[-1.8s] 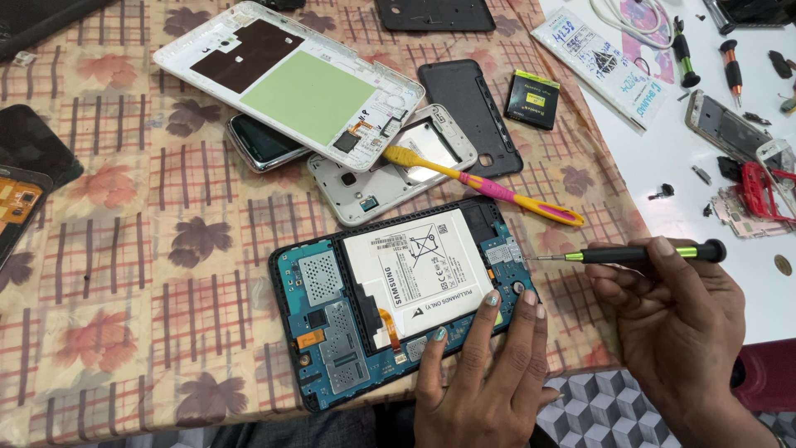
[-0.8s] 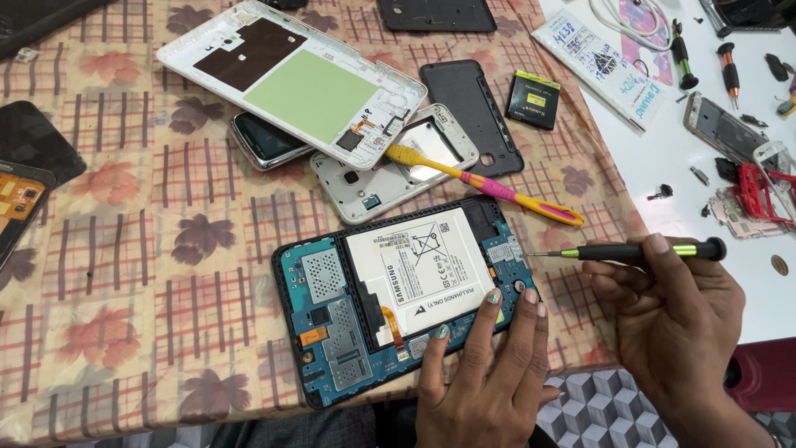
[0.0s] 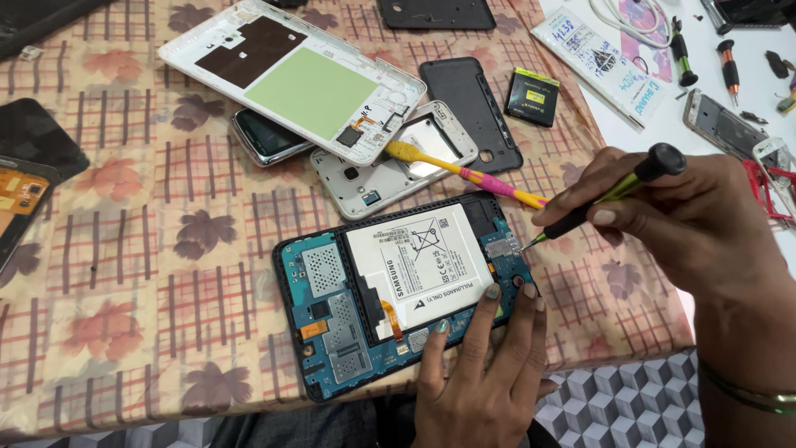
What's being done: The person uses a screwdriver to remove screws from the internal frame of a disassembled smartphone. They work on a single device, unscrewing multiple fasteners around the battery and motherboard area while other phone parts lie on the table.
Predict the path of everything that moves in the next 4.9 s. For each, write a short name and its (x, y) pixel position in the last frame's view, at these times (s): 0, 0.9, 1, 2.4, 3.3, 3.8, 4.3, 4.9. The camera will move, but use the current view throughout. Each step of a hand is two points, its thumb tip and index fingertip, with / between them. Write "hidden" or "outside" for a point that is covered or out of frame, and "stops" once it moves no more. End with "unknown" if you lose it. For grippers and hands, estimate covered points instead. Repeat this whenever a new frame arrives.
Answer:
black and green precision screwdriver: (606, 199) (579, 206) (569, 194) (634, 142) (580, 187) (576, 181) (577, 194) (560, 203)
left hand: (527, 348)/(533, 312) (554, 376)/(537, 312) (554, 375)/(537, 311) outside/(601, 387) outside/(593, 370) (598, 427)/(554, 337) (561, 377)/(524, 312) (553, 369)/(530, 315)
right hand: (595, 210)/(573, 201) (572, 227)/(557, 210) (584, 215)/(544, 207) (640, 140)/(620, 145) (575, 194)/(568, 193) (577, 183)/(568, 183) (582, 196)/(563, 192) (560, 212)/(551, 206)

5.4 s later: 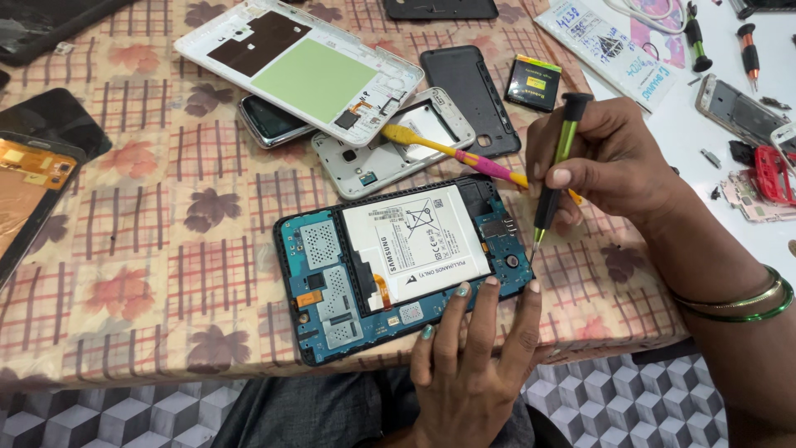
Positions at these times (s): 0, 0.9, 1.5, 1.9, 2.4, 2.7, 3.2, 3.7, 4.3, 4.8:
black and green precision screwdriver: (556, 172) (554, 144) (428, 153) (453, 169) (481, 182) (464, 199) (459, 208) (463, 230) (458, 244) (483, 205)
left hand: (551, 341)/(531, 293) (422, 344)/(353, 302) (422, 358)/(365, 310) (424, 366)/(375, 316) (412, 361)/(361, 318) (411, 359)/(361, 319) (409, 368)/(372, 321) (360, 383)/(380, 352) (360, 386)/(382, 361) (381, 400)/(371, 364)
right hand: (557, 175)/(549, 174) (578, 129)/(552, 139) (450, 137)/(430, 142) (454, 183)/(448, 163) (483, 190)/(469, 170) (467, 216)/(457, 197) (456, 223)/(449, 199) (467, 254)/(458, 225) (463, 267)/(456, 240) (487, 223)/(483, 209)

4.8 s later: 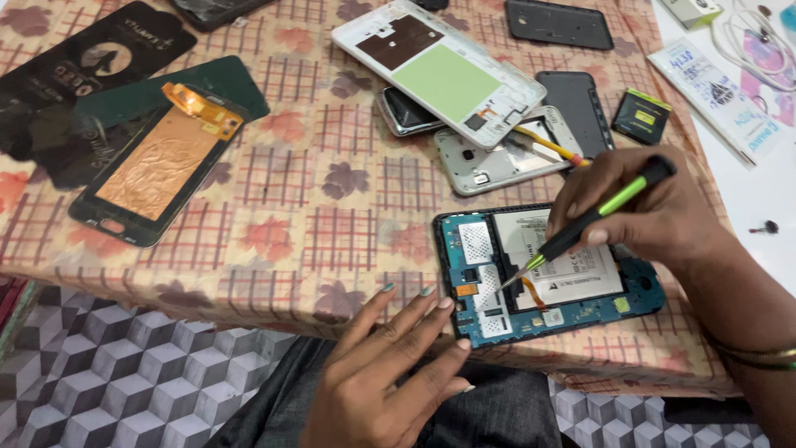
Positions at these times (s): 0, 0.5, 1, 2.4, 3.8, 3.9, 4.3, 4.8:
black and green precision screwdriver: (587, 220) (623, 193) (622, 204) (613, 153) (760, 193) (758, 206) (732, 181) (720, 174)
opened Samsung tablet with blue circuit board and white battery: (549, 273) (541, 267) (522, 260) (503, 261) (516, 256) stops
left hand: (465, 385)/(459, 350) (487, 346)/(475, 315) (428, 327)/(426, 301) (559, 248)/(549, 201) (585, 261)/(587, 245) (586, 260)/(584, 245) (577, 245)/(575, 238) (577, 244)/(586, 237)
right hand: (589, 237)/(586, 223) (621, 211)/(616, 193) (620, 228)/(608, 208) (612, 155)/(598, 152) (754, 226)/(732, 221) (764, 238)/(734, 228) (722, 206)/(713, 197) (710, 198)/(699, 186)

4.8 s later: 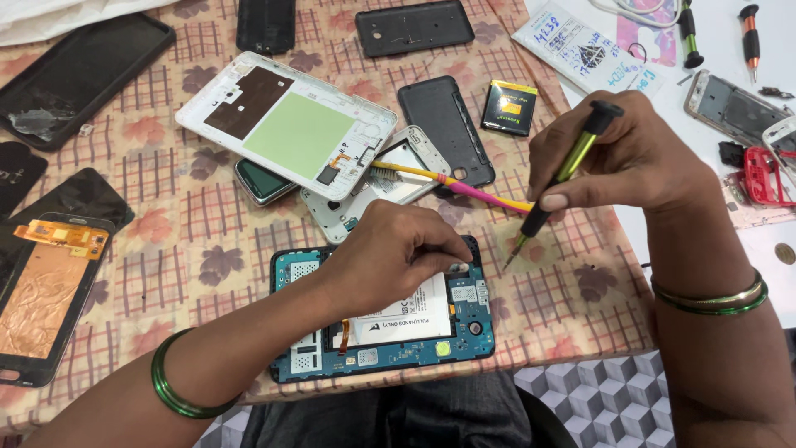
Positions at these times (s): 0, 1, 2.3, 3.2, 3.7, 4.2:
black and green precision screwdriver: (560, 179) (611, 113) (568, 324) (559, 327) (574, 311) (561, 287)
left hand: (457, 266)/(465, 256) (451, 239)/(454, 229) (453, 284)/(461, 250) (422, 362)/(462, 250) stops
right hand: (554, 206)/(545, 194) (577, 107)/(581, 106) (557, 313)/(562, 304) (542, 315)/(556, 303) (567, 305)/(567, 295) (559, 277)/(551, 274)

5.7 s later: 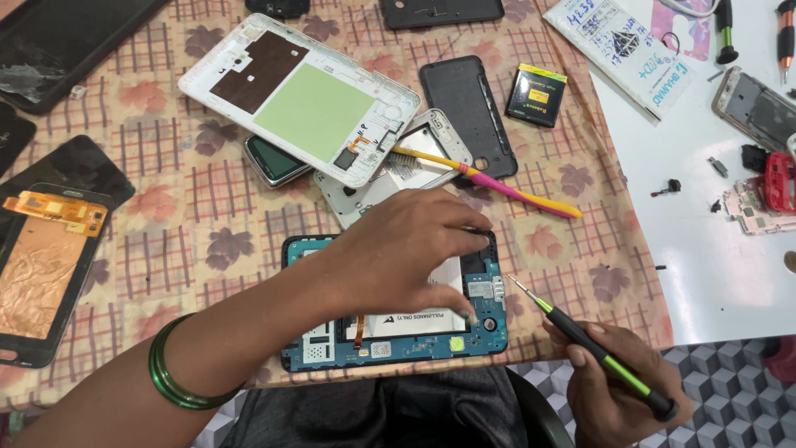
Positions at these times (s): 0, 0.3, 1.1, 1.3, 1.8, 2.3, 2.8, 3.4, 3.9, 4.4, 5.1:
black and green precision screwdriver: (592, 348) (577, 357) (574, 375) (574, 377) (568, 378) (565, 377) (563, 382) (565, 379) (590, 372) (577, 354) (571, 349)
left hand: (462, 318)/(476, 246) (474, 357)/(482, 244) (488, 356)/(481, 250) (483, 356)/(472, 279) (479, 363)/(459, 291) stops
right hand: (580, 336)/(593, 327) (565, 344)/(583, 334) (558, 363)/(577, 350) (559, 367)/(579, 354) (551, 367)/(568, 352) (546, 369)/(566, 353) (546, 371)/(567, 356) (548, 369)/(568, 353) (582, 362)/(586, 353) (575, 352)/(573, 338) (570, 348)/(570, 334)

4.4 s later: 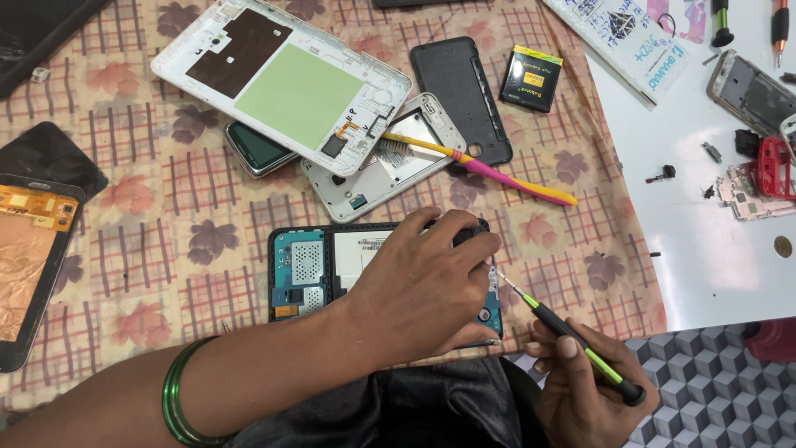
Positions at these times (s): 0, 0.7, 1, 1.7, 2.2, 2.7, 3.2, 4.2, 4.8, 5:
black and green precision screwdriver: (572, 339) (566, 334) (564, 336) (578, 331) (594, 306) (577, 248) (574, 262) (565, 263) (574, 246) (570, 238)
left hand: (482, 349)/(461, 277) (483, 348)/(462, 278) (485, 346)/(464, 274) (483, 338)/(471, 272) (481, 338)/(457, 282) (478, 341)/(462, 279) (482, 347)/(475, 269) stops
right hand: (570, 337)/(568, 323) (565, 333)/(565, 320) (563, 333)/(565, 320) (568, 328)/(574, 317) (572, 301)/(578, 289) (550, 258)/(557, 234) (555, 268)/(529, 251) (532, 275)/(546, 269) (549, 255)/(548, 238) (544, 252)/(539, 226)

